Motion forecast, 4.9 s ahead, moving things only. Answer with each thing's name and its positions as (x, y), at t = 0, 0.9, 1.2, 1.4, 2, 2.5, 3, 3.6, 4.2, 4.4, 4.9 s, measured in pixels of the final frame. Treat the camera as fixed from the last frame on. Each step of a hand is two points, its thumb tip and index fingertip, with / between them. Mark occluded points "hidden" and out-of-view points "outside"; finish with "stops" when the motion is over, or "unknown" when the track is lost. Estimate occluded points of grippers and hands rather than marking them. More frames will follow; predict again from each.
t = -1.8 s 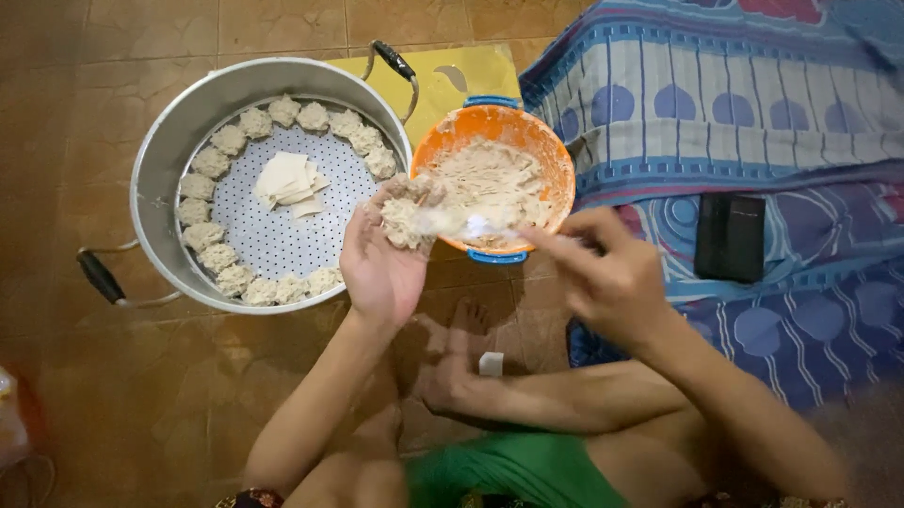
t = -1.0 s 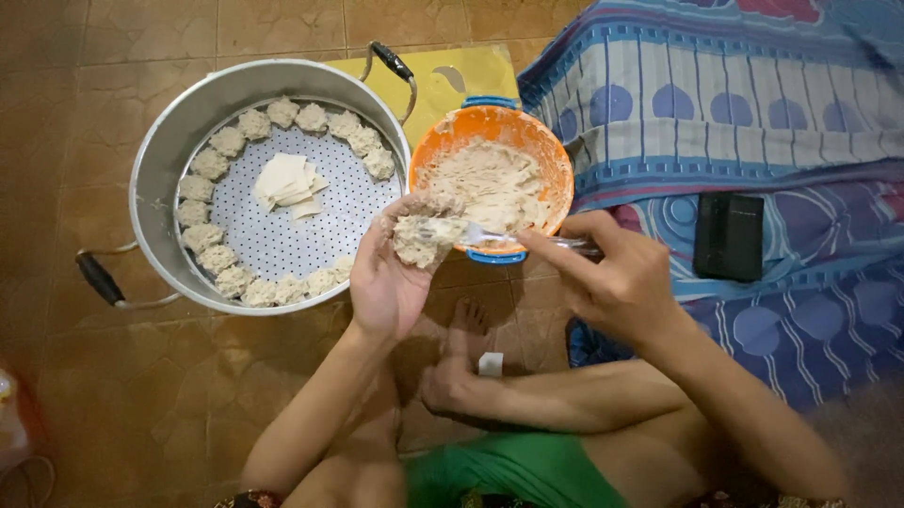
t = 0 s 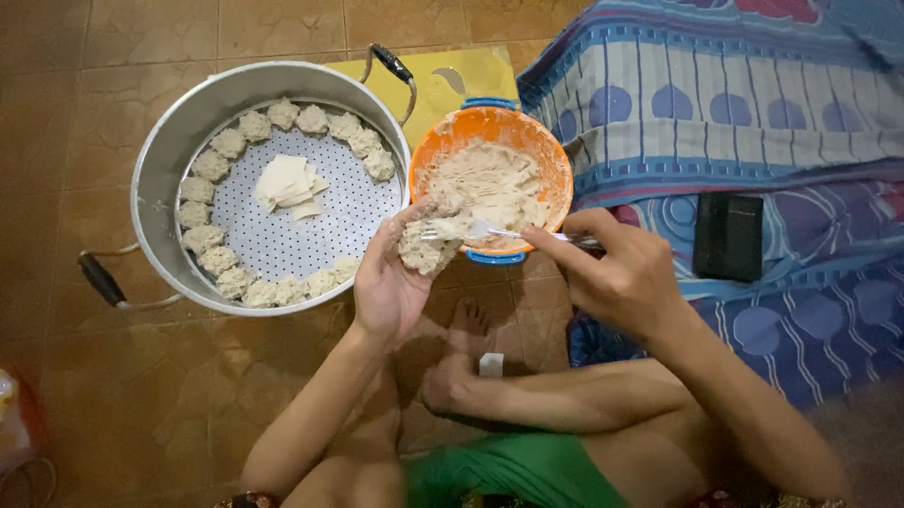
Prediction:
metal fork: (511, 234) (508, 244) (505, 240) (519, 230) (513, 236) (506, 249) (517, 228) (525, 207) (508, 228) stops
ball of dumpling dough: (425, 247) (409, 234) (410, 234) (411, 236) (375, 212) (406, 216) (410, 209) (383, 206) (402, 218) (400, 219) (413, 223)
left hand: (386, 223)/(425, 199) (378, 216)/(413, 185) (379, 219)/(410, 189) (377, 218)/(412, 187) (332, 217)/(353, 165) (361, 245)/(369, 180) (385, 230)/(357, 170) (345, 227)/(354, 163) (362, 238)/(381, 180) (364, 242)/(380, 178) (369, 241)/(393, 183)
right hand: (559, 239)/(524, 231) (566, 241)/(522, 240) (565, 245)/(518, 236) (581, 240)/(537, 228) (548, 241)/(533, 234) (531, 255)/(520, 248) (546, 236)/(536, 229) (565, 224)/(549, 217) (570, 247)/(527, 224) (563, 251)/(514, 229) (574, 251)/(523, 227)

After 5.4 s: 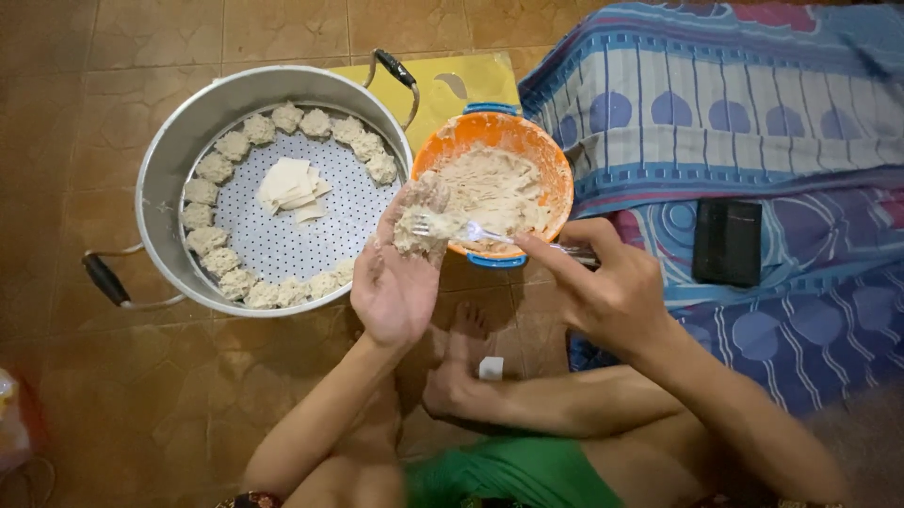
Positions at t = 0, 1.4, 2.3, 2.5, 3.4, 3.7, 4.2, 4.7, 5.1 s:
metal fork: (504, 238) (490, 248) (500, 238) (502, 237) (530, 198) (518, 204) (517, 206) (502, 219) (485, 235)
ball of dumpling dough: (418, 230) (424, 233) (423, 232) (418, 229) (375, 199) (377, 200) (378, 203) (422, 227) (423, 229)
left hand: (374, 244)/(402, 187) (377, 227)/(415, 191) (375, 224)/(417, 191) (369, 223)/(410, 191) (342, 196)/(368, 162) (353, 196)/(373, 161) (344, 195)/(362, 160) (393, 215)/(416, 183) (402, 226)/(414, 194)
right hand: (564, 256)/(520, 237) (545, 259)/(504, 243) (561, 253)/(517, 235) (563, 252)/(516, 238) (543, 198)/(543, 204) (527, 204)/(528, 205) (527, 206)/(527, 205) (536, 226)/(512, 218) (531, 237)/(503, 237)

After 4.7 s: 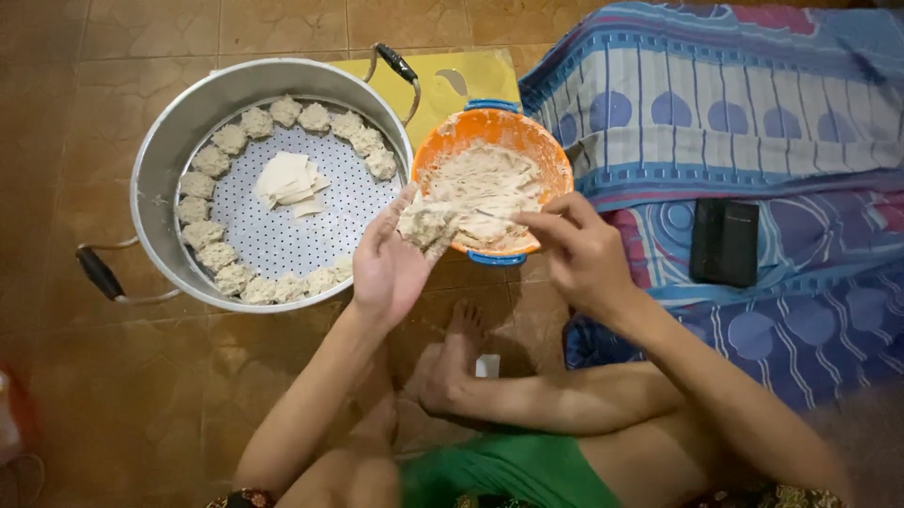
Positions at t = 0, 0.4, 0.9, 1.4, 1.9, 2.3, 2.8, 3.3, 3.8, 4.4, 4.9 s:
metal fork: (503, 217) (486, 234) (506, 223) (499, 236) (506, 231) (501, 234) (492, 240) (506, 235) (497, 240) (495, 247) (488, 252)
ball of dumpling dough: (422, 224) (423, 227) (422, 225) (415, 224) (413, 220) (422, 224) (422, 227) (404, 221) (395, 219) stops
left hand: (393, 212)/(416, 180) (402, 224)/(414, 191) (399, 222)/(408, 187) (393, 221)/(401, 185) (388, 222)/(393, 183) (394, 224)/(400, 181) (394, 225)/(404, 180) (367, 219)/(391, 177) (359, 224)/(383, 177) (356, 229)/(383, 185) (358, 225)/(382, 175)
right hand: (537, 225)/(514, 216) (532, 236)/(504, 235) (551, 233)/(522, 226) (549, 241)/(516, 241) (560, 243)/(524, 232) (554, 248)/(518, 235) (554, 252)/(511, 241) (560, 241)/(522, 237) (555, 253)/(514, 241) (554, 252)/(514, 247) (547, 253)/(508, 251)

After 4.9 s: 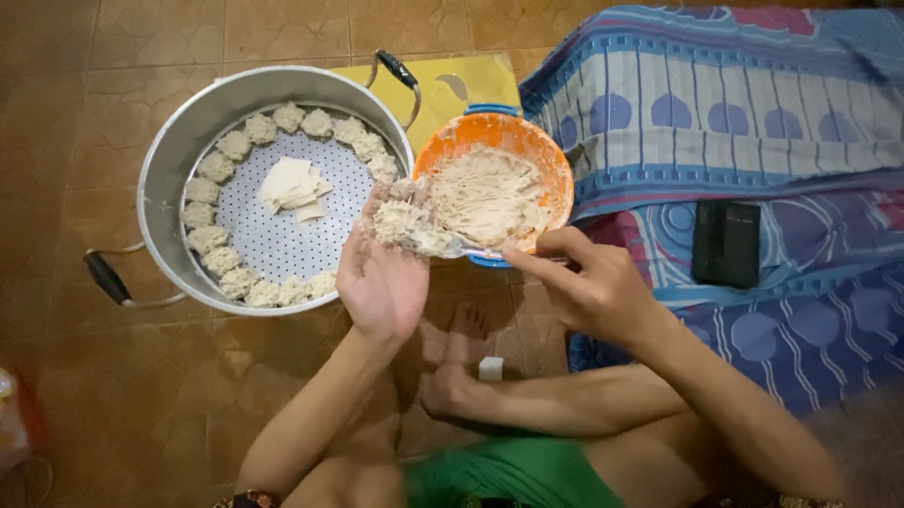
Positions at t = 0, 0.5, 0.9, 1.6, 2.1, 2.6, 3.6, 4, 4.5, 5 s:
metal fork: (487, 254) (501, 242) (521, 241) (528, 231) (541, 194) (521, 216) (500, 223) (486, 236) (497, 235) (520, 223)
ball of dumpling dough: (397, 223) (412, 234) (430, 249) (434, 253) (394, 218) (381, 204) (423, 232) stops
left hand: (360, 229)/(383, 179) (381, 233)/(404, 189) (395, 232)/(432, 208) (396, 228)/(438, 214) (368, 202)/(396, 179) (349, 192)/(376, 166) (395, 216)/(424, 188) (399, 223)/(416, 195) (398, 224)/(416, 188) (398, 233)/(419, 195)
right hand: (546, 255)/(508, 253) (561, 247)/(521, 243) (574, 234)/(535, 241) (580, 229)/(541, 232) (579, 199)/(556, 200) (531, 216)/(535, 221) (544, 230)/(514, 223) (543, 244)/(505, 241) (553, 238)/(515, 237) (569, 226)/(538, 224)

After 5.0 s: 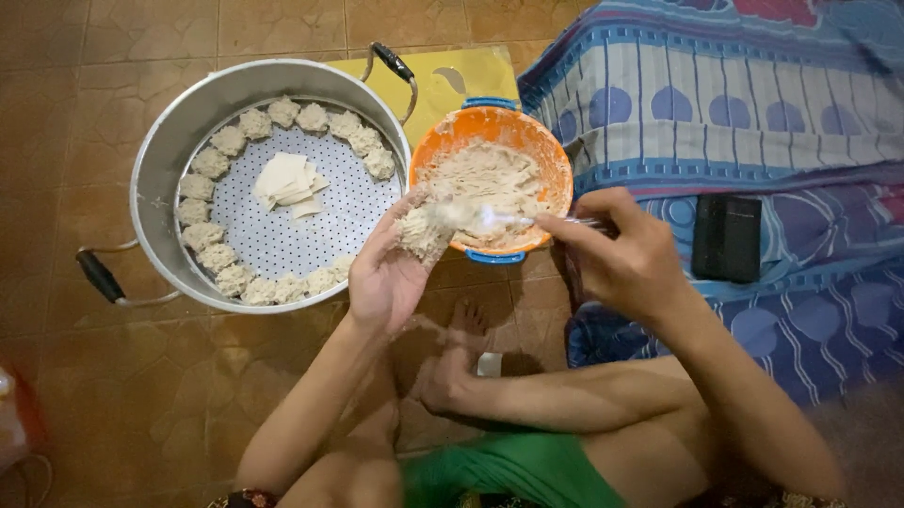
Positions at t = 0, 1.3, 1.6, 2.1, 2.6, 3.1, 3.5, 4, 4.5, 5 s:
metal fork: (520, 219) (531, 235) (528, 236) (531, 232) (518, 214) (501, 228) (495, 237) (501, 241) (496, 246) (517, 224)
ball of dumpling dough: (422, 233) (435, 272) (437, 271) (437, 268) (421, 234) (427, 236) (427, 234) (384, 207) (397, 211) (414, 198)
left hand: (397, 229)/(417, 191) (423, 249)/(463, 239) (424, 249)/(465, 242) (422, 244)/(465, 236) (395, 233)/(425, 194) (393, 234)/(433, 196) (384, 228)/(425, 193) (334, 232)/(364, 172) (343, 253)/(370, 177) (346, 247)/(379, 189)
right hand: (570, 222)/(538, 220) (604, 226)/(550, 236) (603, 224)/(548, 235) (601, 220)/(547, 232) (575, 213)/(537, 217) (552, 233)/(518, 227) (553, 236)/(516, 237) (533, 246)/(524, 240) (521, 248)/(515, 246) (549, 228)/(538, 227)

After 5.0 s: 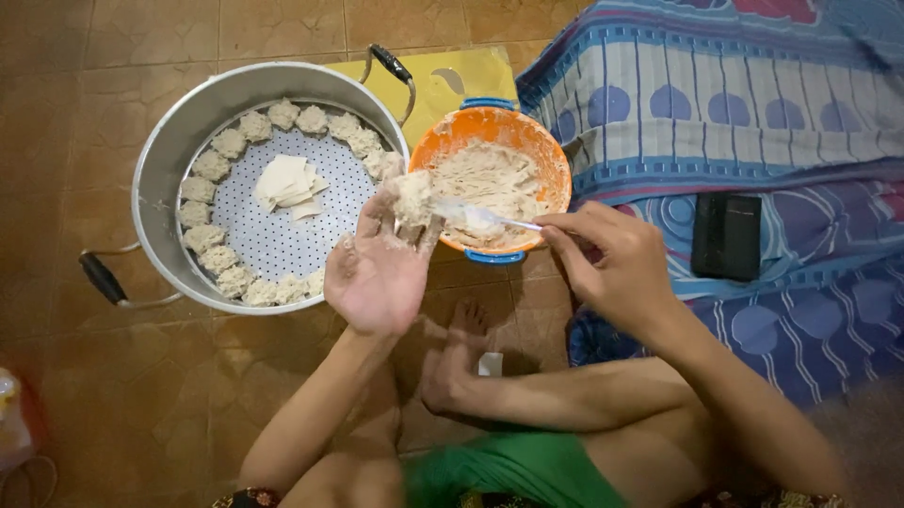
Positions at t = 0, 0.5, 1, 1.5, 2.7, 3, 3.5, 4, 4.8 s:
metal fork: (514, 223) (497, 252) (518, 230) (505, 252) (496, 222) (503, 230) (507, 234) (507, 228) (524, 215)
ball of dumpling dough: (411, 198) (397, 205) (415, 202) (406, 212) (402, 222) (401, 224) (399, 223) (417, 231) (427, 232)
left hand: (344, 247)/(377, 189) (348, 241)/(357, 172) (353, 234)/(388, 196) (345, 236)/(370, 188) (350, 242)/(379, 189) (346, 243)/(379, 186) (342, 243)/(379, 185) (357, 247)/(397, 190) (368, 243)/(403, 188)
right hand: (546, 227)/(535, 226) (519, 250)/(517, 247) (549, 227)/(541, 230) (526, 251)/(521, 250) (551, 234)/(515, 226) (552, 242)/(516, 230) (554, 243)/(520, 236) (558, 231)/(517, 229) (581, 222)/(539, 216)

